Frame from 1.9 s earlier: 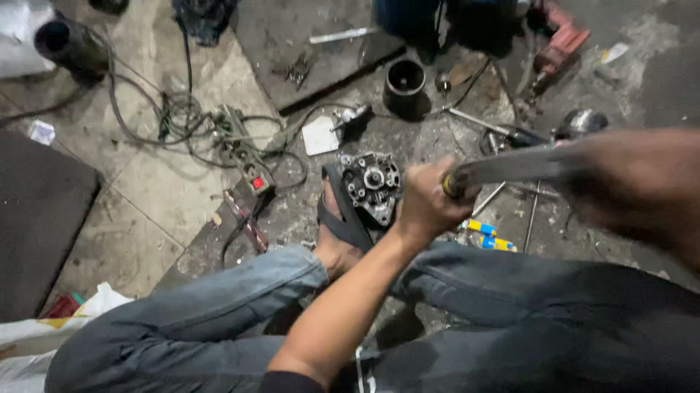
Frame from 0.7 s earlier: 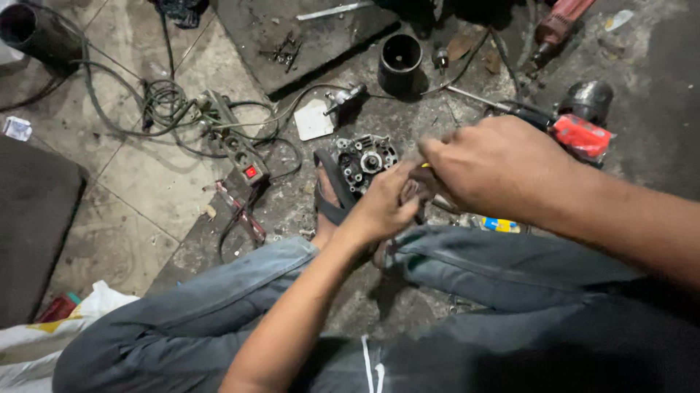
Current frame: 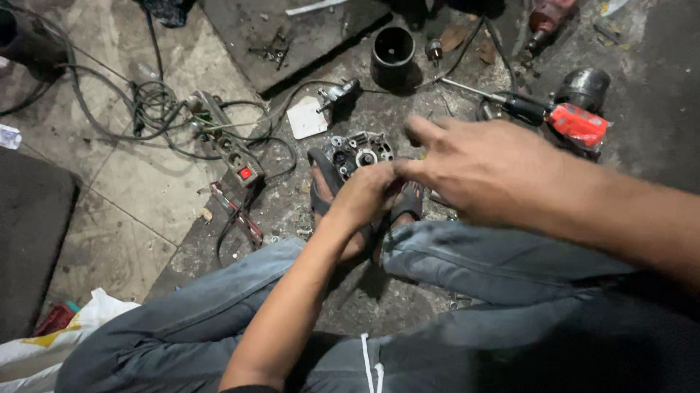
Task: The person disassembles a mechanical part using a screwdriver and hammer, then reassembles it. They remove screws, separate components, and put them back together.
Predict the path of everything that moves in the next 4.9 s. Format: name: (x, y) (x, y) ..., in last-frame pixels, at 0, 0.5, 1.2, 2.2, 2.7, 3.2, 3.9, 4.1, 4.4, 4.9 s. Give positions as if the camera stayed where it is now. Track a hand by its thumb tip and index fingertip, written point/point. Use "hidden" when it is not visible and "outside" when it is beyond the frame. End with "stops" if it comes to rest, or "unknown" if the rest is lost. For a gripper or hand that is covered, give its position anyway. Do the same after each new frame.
left hand: (397, 191)/(409, 165) (396, 191)/(401, 177) (408, 183)/(409, 171) (410, 180)/(411, 167) (405, 183)/(408, 164) (391, 187)/(379, 181) (406, 180)/(389, 184) (406, 180)/(389, 179) (407, 180)/(390, 182) (403, 180)/(392, 175)
right hand: (426, 185)/(403, 142) (436, 183)/(402, 155) (437, 174)/(427, 146) (447, 166)/(442, 142) (445, 176)/(424, 142) (437, 173)/(424, 142) (444, 172)/(425, 133) (442, 173)/(413, 138) (447, 175)/(418, 139) (440, 179)/(423, 147)

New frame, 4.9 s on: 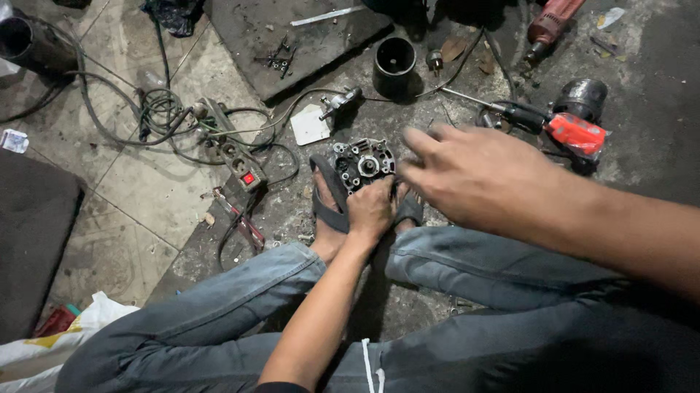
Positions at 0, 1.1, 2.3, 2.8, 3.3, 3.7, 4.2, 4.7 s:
left hand: (404, 187)/(393, 182) (400, 188)/(389, 190) (416, 194)/(417, 172) (411, 191)/(417, 169) (423, 183)/(412, 165) (422, 188)/(422, 158) (426, 187)/(415, 163) (429, 191)/(415, 167)
right hand: (440, 186)/(422, 155) (431, 196)/(413, 179) (434, 194)/(404, 160) (433, 184)/(417, 144) (439, 181)/(431, 141) (447, 186)/(415, 137) (440, 180)/(427, 141) (433, 182)/(417, 147)

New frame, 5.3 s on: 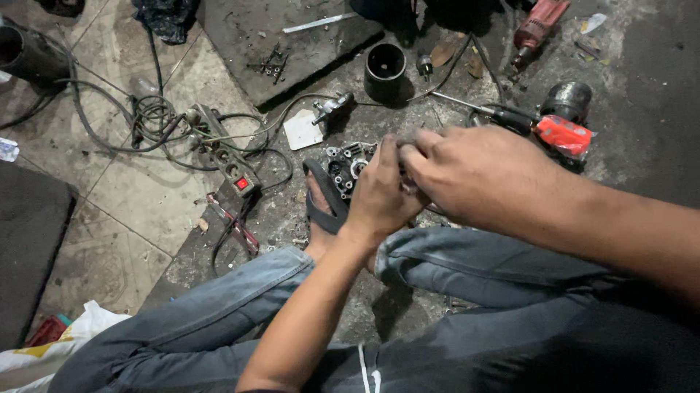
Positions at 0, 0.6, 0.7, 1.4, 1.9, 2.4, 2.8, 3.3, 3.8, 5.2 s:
yellow-handled screwdriver: hidden hidden hidden hidden hidden (408, 177) (404, 170) (410, 166) (417, 162) (490, 132)
left hand: (416, 192)/(403, 150) (418, 191)/(413, 166) (420, 187)/(405, 155) (417, 190)/(412, 173) (422, 190)/(411, 160) (389, 202)/(387, 178) (395, 187)/(383, 184) (399, 188)/(383, 183) (394, 189)/(383, 185) (399, 190)/(391, 196)
right hand: (434, 187)/(424, 153) (431, 190)/(401, 143) (438, 187)/(418, 144) (433, 183)/(400, 140) (435, 186)/(393, 135) (451, 194)/(410, 128) (428, 183)/(400, 138) (426, 182)/(395, 142) (448, 197)/(408, 154) (540, 138)/(504, 130)

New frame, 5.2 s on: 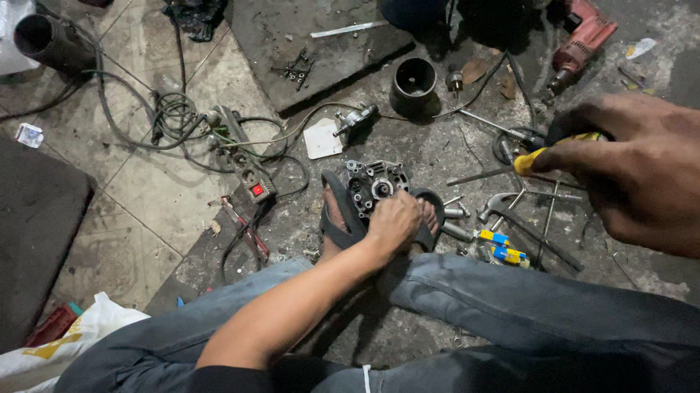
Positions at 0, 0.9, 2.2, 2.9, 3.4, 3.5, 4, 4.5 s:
yellow-handled screwdriver: (525, 165) (525, 166) (535, 159) (603, 184) (564, 227) (570, 222) stops
metal alternator: (376, 188) (376, 188) (376, 188) (376, 188) (376, 188) (376, 188) (369, 198) (380, 171)
left hand: (416, 205)/(407, 210) (424, 213)/(417, 216) (289, 81)/(296, 92) (211, 134)/(189, 115) (340, 136)/(320, 138) (349, 132)/(332, 134) (360, 156)/(341, 175) (355, 148)/(349, 174)
right hand: (580, 176)/(540, 163) (586, 183)/(537, 168) (597, 175)/(561, 145) (617, 178)/(644, 180) (531, 209)/(541, 197) (486, 219)/(488, 205) (373, 233)/(376, 241) (398, 200)/(404, 198)

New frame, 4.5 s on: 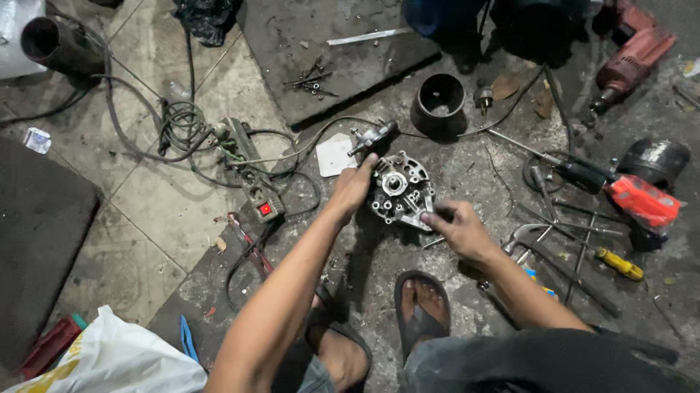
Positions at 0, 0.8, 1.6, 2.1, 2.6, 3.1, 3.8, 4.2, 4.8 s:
claw hammer: (551, 262) (551, 262) (545, 249) (524, 226) (450, 203) (450, 202) (515, 146) (496, 165) (511, 158)
metal alternator: (399, 191) (386, 217) (396, 219) (390, 211) (384, 210) (386, 211) stops
left hand: (371, 159)/(364, 184) (397, 233)/(366, 205) (396, 205)/(407, 194) (378, 209)/(363, 188) (404, 213)/(340, 203) (403, 217)/(342, 198) stops
right hand: (416, 218)/(421, 214) (414, 279)/(415, 251) (545, 259)/(565, 249) (528, 239)/(529, 228) (470, 206)/(476, 198) (479, 211)/(482, 201) (499, 178)/(505, 170) (496, 181)/(506, 170) (503, 179)/(506, 178)

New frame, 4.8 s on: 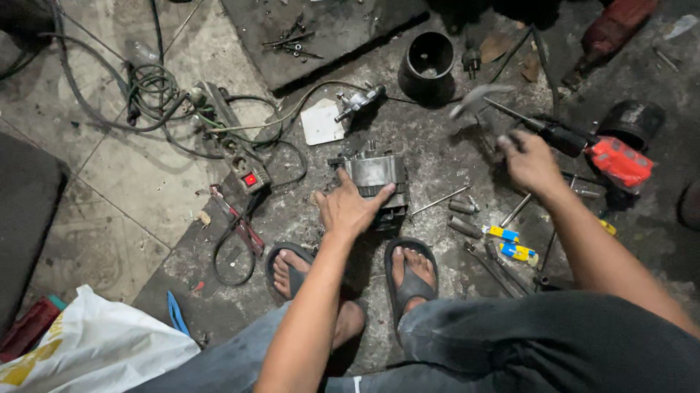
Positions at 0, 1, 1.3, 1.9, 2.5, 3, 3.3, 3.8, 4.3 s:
claw hammer: (498, 122) (448, 161) (481, 133) (429, 197) (456, 183) (421, 203) (416, 216) (426, 170) (413, 128)
left hand: (393, 190)/(333, 168) (389, 194)/(332, 167) (387, 196)/(331, 170) (385, 195)/(328, 167) (387, 191)/(326, 178) (339, 185)/(349, 158) (362, 190)/(396, 176) (352, 224)/(357, 170) (401, 211)/(353, 174)
right hand: (487, 147)/(490, 146) (460, 181)/(461, 170) (466, 163)/(466, 155) (443, 201)/(447, 197) (443, 201)/(448, 206) (394, 226)/(400, 226) (385, 228)/(389, 223) (405, 194)/(406, 182) (395, 150)/(404, 150)

